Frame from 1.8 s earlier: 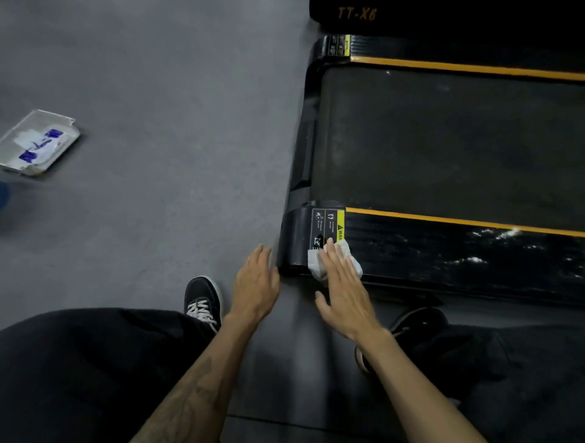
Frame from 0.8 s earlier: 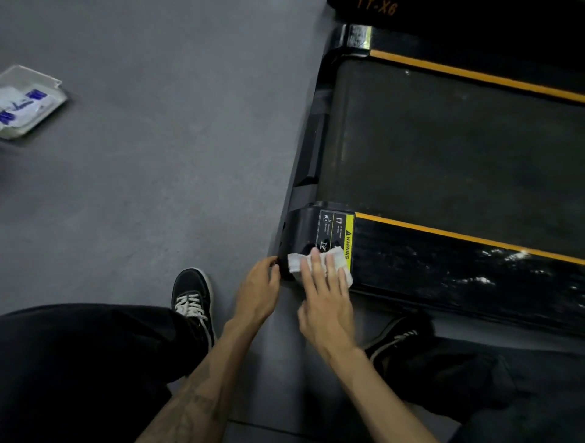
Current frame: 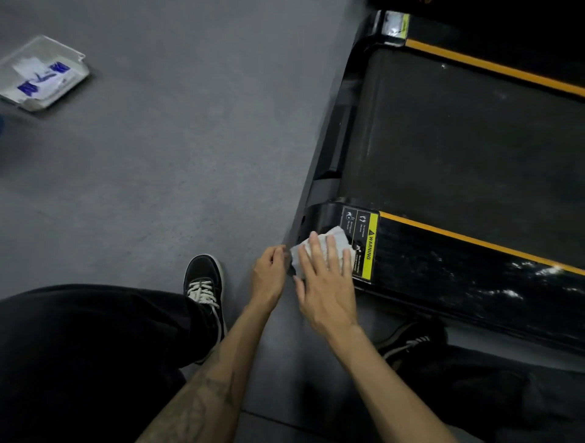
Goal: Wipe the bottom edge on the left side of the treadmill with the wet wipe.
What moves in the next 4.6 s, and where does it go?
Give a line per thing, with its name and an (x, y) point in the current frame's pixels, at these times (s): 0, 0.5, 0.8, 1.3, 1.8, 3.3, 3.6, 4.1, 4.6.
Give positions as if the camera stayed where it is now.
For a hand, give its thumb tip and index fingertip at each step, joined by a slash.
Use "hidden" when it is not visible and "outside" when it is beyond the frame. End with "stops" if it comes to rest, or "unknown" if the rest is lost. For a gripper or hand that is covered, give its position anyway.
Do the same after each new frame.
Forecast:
white wet wipe: (323, 250) (316, 243) (317, 233) (323, 221) (322, 216) (365, 223) (367, 222) (369, 229) (347, 210)
left hand: (278, 250)/(286, 249) (281, 248)/(296, 253) (273, 243)/(286, 246) (276, 243)/(289, 247) (276, 244)/(290, 248) (316, 257)/(305, 236) (316, 257)/(308, 234) (328, 247)/(312, 224) (324, 248)/(312, 223)
right hand: (299, 276)/(306, 244) (304, 272)/(305, 244) (293, 256)/(298, 230) (304, 237)/(307, 212) (298, 231)/(305, 208) (339, 240)/(364, 215) (345, 237)/(365, 212) (349, 237)/(370, 212) (324, 217)/(332, 196)

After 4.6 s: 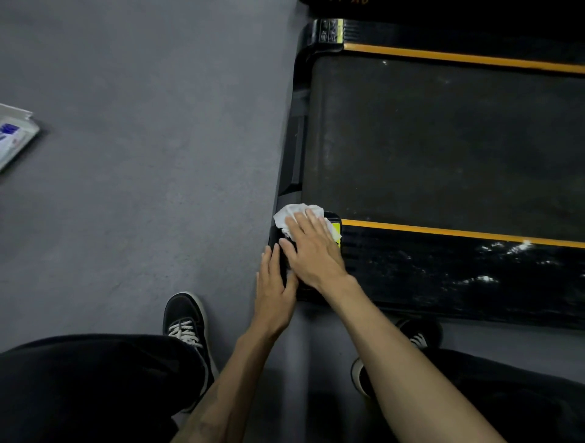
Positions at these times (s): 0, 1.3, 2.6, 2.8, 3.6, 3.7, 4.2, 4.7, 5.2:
white wet wipe: (306, 225) (363, 257) (373, 241) (358, 241) (368, 248) (380, 249) (371, 255) (359, 259) (380, 264)
left hand: (291, 268)/(275, 243) (319, 246)/(319, 231) (321, 246)/(324, 228) (318, 248)/(324, 227) (323, 247)/(323, 229) stops
right hand: (284, 236)/(290, 213) (352, 278)/(354, 265) (356, 253)/(367, 225) (340, 255)/(345, 225) (352, 262)/(356, 233) (361, 262)/(370, 235) (348, 269)/(360, 241) (344, 278)/(349, 248) (363, 279)/(372, 251)

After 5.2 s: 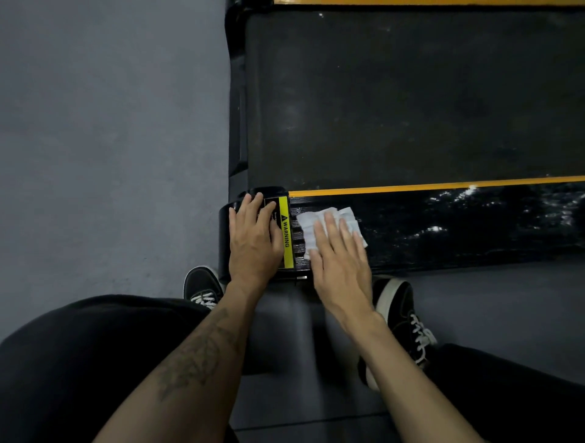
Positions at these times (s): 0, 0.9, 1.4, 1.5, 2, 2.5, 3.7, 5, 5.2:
white wet wipe: (331, 231) (325, 241) (311, 248) (321, 249) (332, 252) (308, 259) (334, 260) (364, 248) (343, 248)
left hand: (270, 223)/(269, 203) (279, 224)/(270, 205) (280, 223)/(270, 204) (279, 223)/(270, 204) (279, 223)/(270, 204) (279, 222)/(270, 204) (293, 222)/(285, 206) (300, 221)/(289, 199) (299, 221)/(290, 199)
right hand: (315, 249)/(322, 220) (303, 260)/(315, 229) (292, 272)/(297, 239) (306, 273)/(309, 239) (312, 273)/(328, 241) (285, 288)/(300, 249) (314, 294)/(324, 254) (344, 265)/(353, 234) (319, 271)/(328, 237)

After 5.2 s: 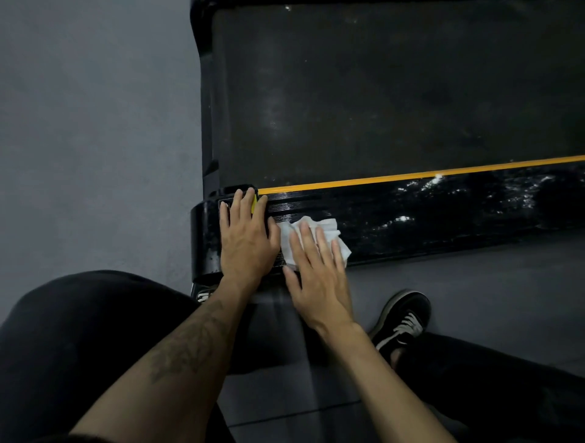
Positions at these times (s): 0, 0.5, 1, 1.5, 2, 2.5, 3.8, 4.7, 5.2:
white wet wipe: (314, 242) (332, 234) (326, 228) (312, 222) (328, 215) (312, 212) (327, 199) (336, 210) (328, 211)
left hand: (269, 218)/(259, 197) (269, 218)/(259, 197) (269, 219)/(259, 198) (269, 218)/(260, 198) (269, 219)/(259, 197) (269, 219)/(259, 198) (270, 218)/(263, 196) (283, 224)/(282, 198) (287, 218)/(283, 201)
right hand: (290, 267)/(298, 233) (309, 251)/(320, 220) (303, 240)/(313, 211) (299, 243)/(300, 212) (306, 227)/(319, 198) (291, 225)/(301, 195) (311, 213)/(316, 185) (307, 221)/(325, 194) (313, 227)/(317, 198)

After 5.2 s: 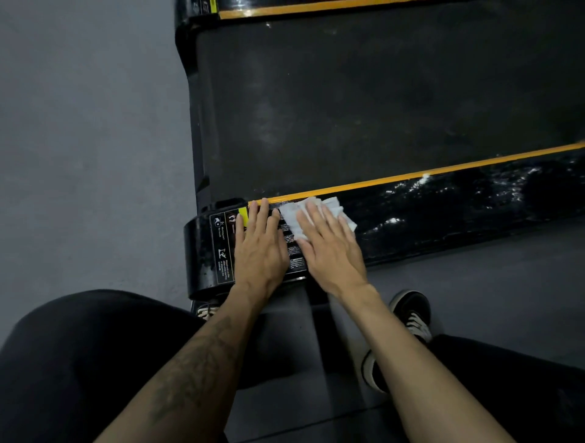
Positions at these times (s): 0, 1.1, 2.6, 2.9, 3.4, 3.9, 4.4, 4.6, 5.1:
white wet wipe: (317, 218) (332, 227) (350, 238) (343, 242) (339, 250) (330, 261) (360, 256) (350, 259) (372, 250)
left hand: (278, 228)/(273, 211) (288, 232)/(281, 208) (286, 232)/(281, 208) (286, 232)/(281, 208) (286, 232)/(281, 208) (287, 232)/(282, 207) (310, 228)/(293, 211) (316, 226)/(304, 201) (322, 223)/(309, 197)
right hand: (303, 235)/(306, 206) (317, 246)/(322, 216) (333, 254)/(344, 227) (329, 263)/(336, 235) (316, 269)/(331, 240) (316, 288)/(320, 254) (348, 277)/(356, 246) (331, 283)/(344, 251) (361, 272)/(366, 241)

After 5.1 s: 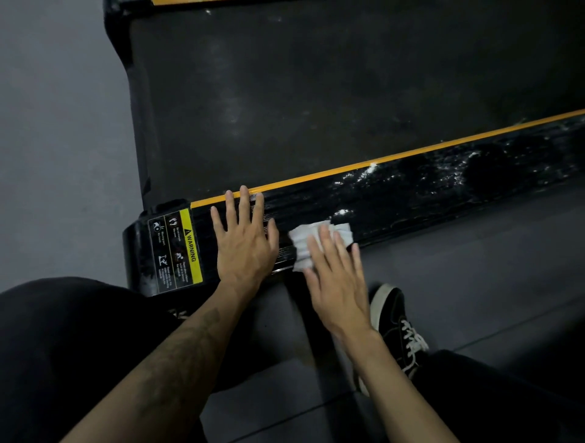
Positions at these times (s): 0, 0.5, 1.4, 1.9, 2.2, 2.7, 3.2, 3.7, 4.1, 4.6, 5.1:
white wet wipe: (321, 244) (324, 236) (312, 231) (324, 222) (311, 226) (308, 221) (316, 230) (313, 225) (305, 226) (318, 212) (302, 213)
right hand: (311, 267)/(315, 235) (302, 254)/(317, 224) (297, 249)/(300, 218) (308, 236)/(314, 208) (308, 244)/(299, 216) (306, 235)/(299, 226) (310, 242)/(311, 214) (292, 242)/(302, 211) (289, 245)/(291, 214) (304, 225)/(308, 195) (291, 228)/(293, 197)

